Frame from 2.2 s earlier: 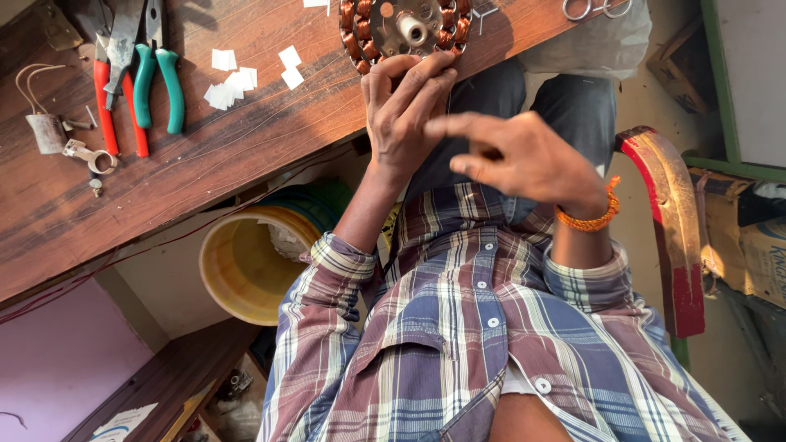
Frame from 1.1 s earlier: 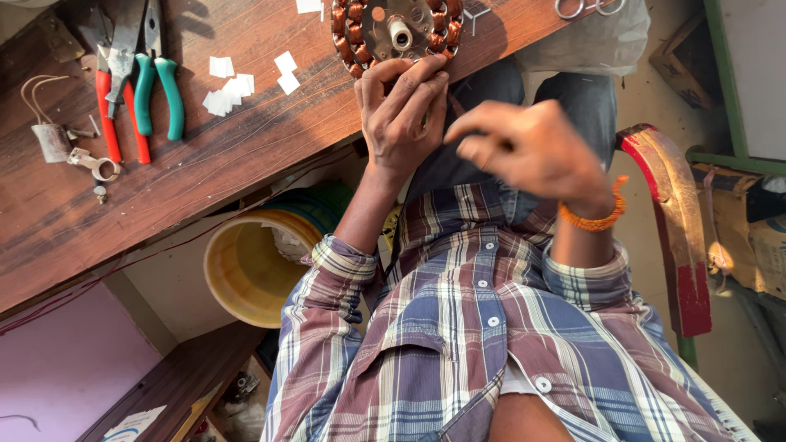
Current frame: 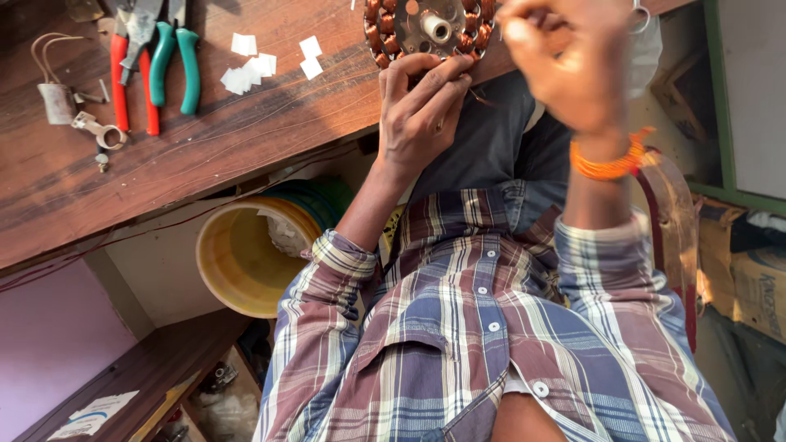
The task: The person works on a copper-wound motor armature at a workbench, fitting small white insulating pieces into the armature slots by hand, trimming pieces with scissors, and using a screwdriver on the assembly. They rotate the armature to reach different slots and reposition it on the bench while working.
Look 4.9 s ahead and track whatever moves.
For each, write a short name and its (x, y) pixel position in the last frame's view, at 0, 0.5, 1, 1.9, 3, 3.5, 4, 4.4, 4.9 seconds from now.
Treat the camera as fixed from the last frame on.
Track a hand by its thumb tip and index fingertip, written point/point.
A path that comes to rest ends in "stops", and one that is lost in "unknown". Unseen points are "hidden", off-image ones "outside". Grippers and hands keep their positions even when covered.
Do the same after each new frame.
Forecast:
copper-wound motor armature: (429, 22) (417, 22) (422, 21) (432, 35) (435, 35) (449, 36) stops
left hand: (463, 86)/(465, 79) (447, 97)/(445, 90) (414, 79)/(413, 76) (465, 122)/(490, 97) (470, 95)/(459, 73) (491, 82)/(476, 62) stops
right hand: (527, 27)/(520, 26) (443, 31)/(459, 25) (554, 49)/(548, 69) (496, 118)/(491, 127) (532, 112)/(531, 109) (508, 107)/(521, 113) (514, 92)/(528, 99) (520, 92)/(532, 97) (513, 92)/(527, 98)

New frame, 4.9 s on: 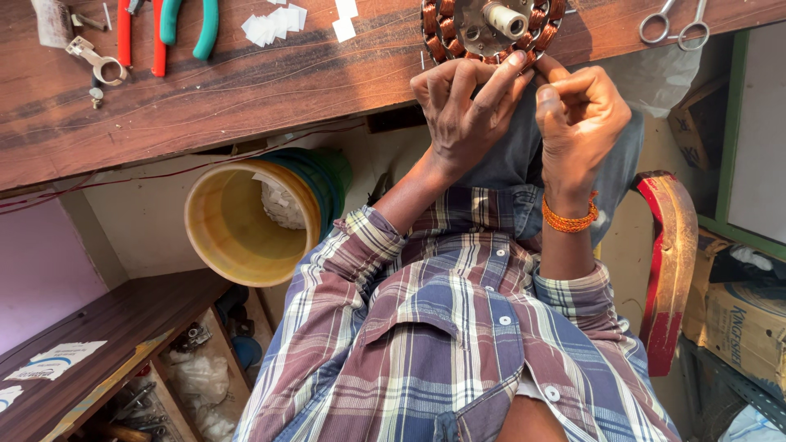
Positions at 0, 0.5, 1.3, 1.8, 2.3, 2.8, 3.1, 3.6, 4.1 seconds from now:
left hand: (523, 73)/(518, 52) (522, 72)/(515, 50) (523, 70)/(515, 49) (524, 74)/(516, 48) (519, 73)/(517, 59) (518, 79)/(509, 80) (508, 84)/(509, 81) (514, 78)/(512, 74) (516, 79)/(515, 73)
right hand: (544, 86)/(556, 95) (543, 88)/(550, 91) (547, 89)/(555, 92) (541, 86)/(552, 88) (537, 82)/(554, 89) (536, 131)/(569, 91) (509, 160)/(508, 119) (514, 127)/(533, 87) (506, 149)/(518, 122)

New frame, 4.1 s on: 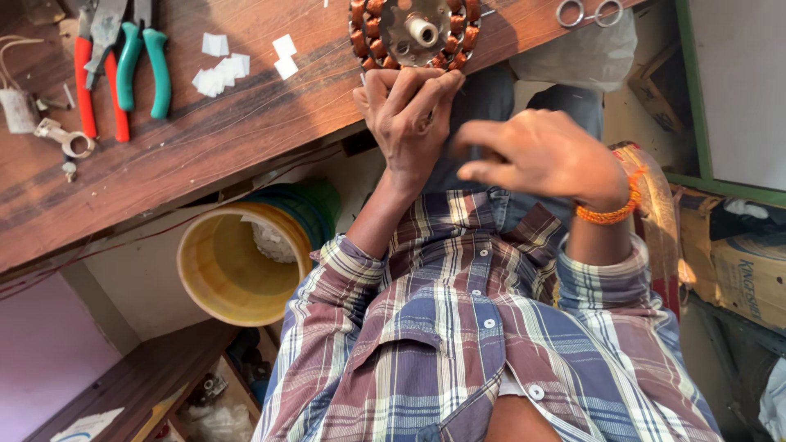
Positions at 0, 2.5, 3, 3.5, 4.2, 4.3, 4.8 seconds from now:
copper-wound motor armature: (415, 26) (403, 15) stops
white insulating sleeve strip: hidden hidden outside (632, 147) (588, 160) (573, 168) (512, 156)
left hand: (459, 80)/(457, 74) (425, 174)/(419, 174) (526, 173)/(530, 159) (560, 192)/(568, 141) (520, 193)/(531, 159) (512, 172)/(524, 146) (507, 170)/(527, 158)

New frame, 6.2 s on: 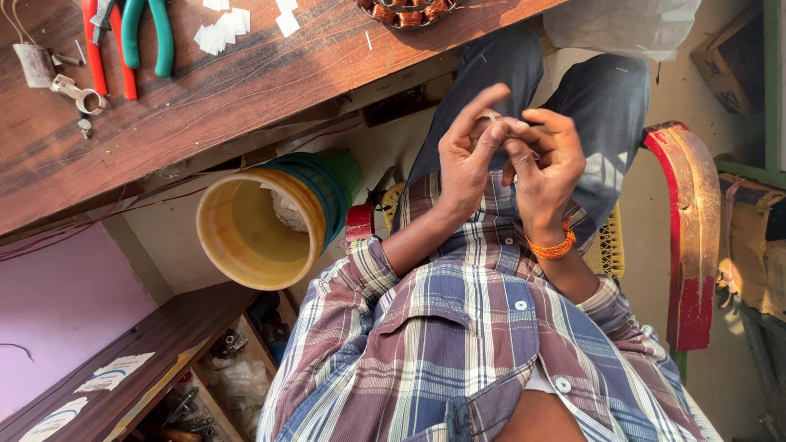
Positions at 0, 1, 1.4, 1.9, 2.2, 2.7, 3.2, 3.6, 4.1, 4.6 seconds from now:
steel scissors: outside outside outside (620, 56) (516, 161) (490, 187) (509, 208) (506, 224) (594, 89) (566, 94)
white insulating sleeve strip: (494, 117) (503, 135) (481, 105) (482, 100) (495, 103) (502, 142) (495, 183) (496, 197) (484, 141) (489, 131)
left hand: (499, 128)/(499, 95) (487, 145)/(496, 128) (465, 135)/(468, 133) (464, 128)/(478, 122) (473, 133)/(480, 125) (477, 161)/(477, 146) (491, 185)/(502, 182) (483, 205)/(494, 201) (477, 138)/(490, 134) (477, 137)/(490, 129)
right hand: (509, 136)/(524, 117) (509, 135)/(516, 130) outside/(647, 7) (633, 74)/(658, 43) (537, 237)/(520, 194) (532, 254)/(506, 228) (551, 275)/(502, 243) (566, 286)/(530, 274) (497, 135)/(504, 109) (490, 140)/(503, 122)

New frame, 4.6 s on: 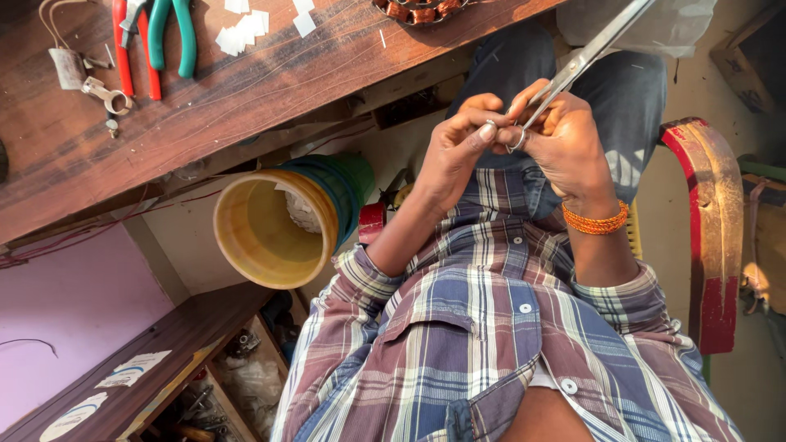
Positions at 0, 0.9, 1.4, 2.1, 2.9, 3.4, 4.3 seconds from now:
steel scissors: (575, 68) (607, 79) (636, 120) (600, 98) (606, 52) (370, 68) outside
white insulating sleeve strip: (501, 124) (519, 120) (506, 118) (501, 97) (421, 41) (362, 36) outside
left hand: (489, 130)/(501, 123) (509, 123)/(523, 105) (496, 107)/(470, 67) (483, 94)/(467, 57) (412, 45)/(406, 34) (350, 47)/(353, 43) outside
right hand: (502, 132)/(514, 115) (518, 129)/(547, 97) (524, 124)/(562, 90) (502, 98)/(525, 86) (496, 73)/(515, 50) (416, 174)/(395, 123) (505, 76)/(494, 34)

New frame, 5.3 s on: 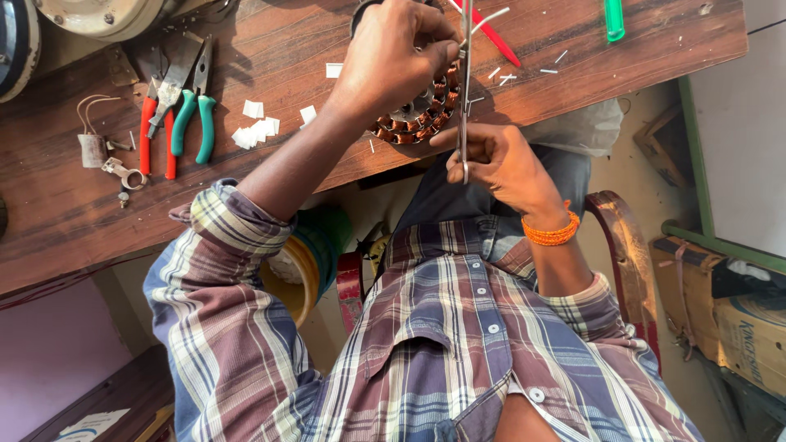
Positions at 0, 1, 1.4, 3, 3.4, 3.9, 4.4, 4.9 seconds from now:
copper-wound motor armature: (420, 106) (420, 106) (399, 75) hidden outside outside outside outside
steel scissors: (465, 74) outside outside outside outside outside outside hidden
white insulating sleeve strip: (484, 21) outside (324, 66) hidden outside outside outside outside
left hand: (450, 51)/(450, 40) outside (361, 120)/(363, 106) unknown
right hand: (455, 171)/(436, 142) (431, 108)/(412, 91) (561, 42)/outside outside outside outside outside outside

